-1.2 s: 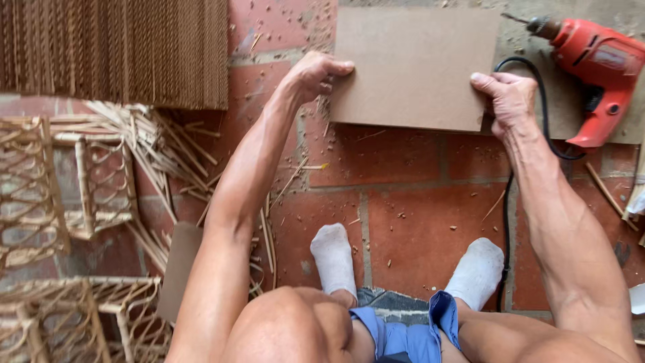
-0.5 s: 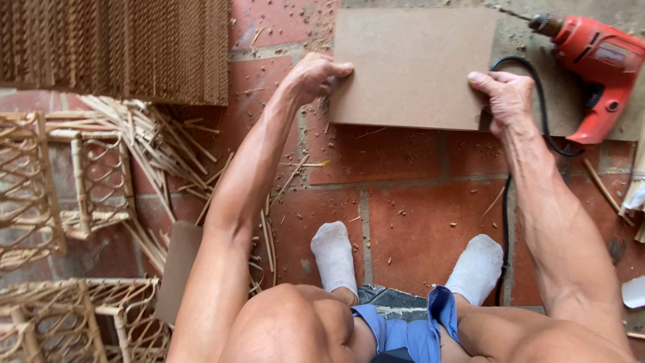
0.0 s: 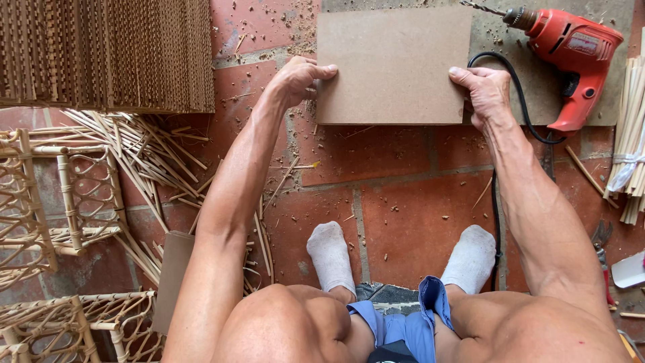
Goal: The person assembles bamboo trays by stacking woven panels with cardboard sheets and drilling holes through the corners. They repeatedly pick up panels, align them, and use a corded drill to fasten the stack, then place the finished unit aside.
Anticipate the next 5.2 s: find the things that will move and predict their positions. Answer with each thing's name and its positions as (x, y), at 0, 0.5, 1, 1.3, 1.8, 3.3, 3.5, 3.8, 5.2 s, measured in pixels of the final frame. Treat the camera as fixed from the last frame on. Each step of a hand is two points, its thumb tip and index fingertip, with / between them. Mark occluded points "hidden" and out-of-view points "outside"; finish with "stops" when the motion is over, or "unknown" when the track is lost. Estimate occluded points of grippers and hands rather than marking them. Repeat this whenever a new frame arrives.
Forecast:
red corded electric drill: (572, 50) (572, 50) (572, 50) (572, 50) (572, 50) (501, 200) (382, 206) (286, 132) (348, 157)
small stack of brown cardboard sheets: (392, 67) (392, 66) (393, 66) (389, 77) (376, 89) (394, 107) stops
left hand: (336, 68)/(335, 72) (342, 65)/(338, 67) (336, 85)/(329, 70) (333, 102)/(326, 94) (312, 123)/(289, 134) (435, 176)/(405, 219) (369, 182)/(335, 224) (348, 106)/(320, 151) (388, 168)/(348, 176)
right hand: (446, 66)/(449, 65) (439, 58)/(447, 78) (442, 83)/(443, 80) (439, 102)/(441, 99) (424, 106)/(441, 113) (352, 228)/(421, 262) (215, 257)/(309, 260) (251, 212)/(224, 190) (275, 131)/(297, 175)

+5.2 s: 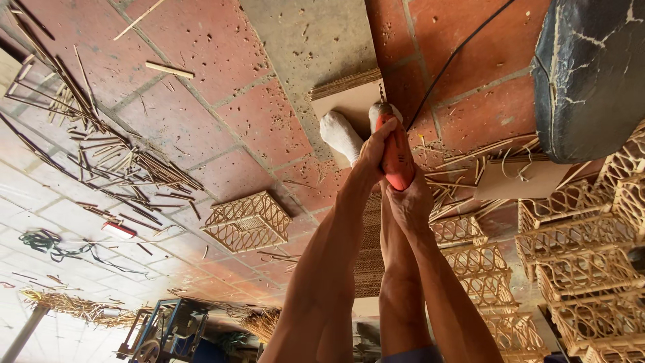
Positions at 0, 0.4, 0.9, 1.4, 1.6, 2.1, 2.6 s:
left hand: (395, 116)/(404, 126) (394, 114)/(402, 124) (390, 107)/(404, 117) stops
right hand: (389, 182)/(410, 163) (389, 178)/(409, 161) (377, 174)/(404, 166) (395, 176)/(407, 166) stops

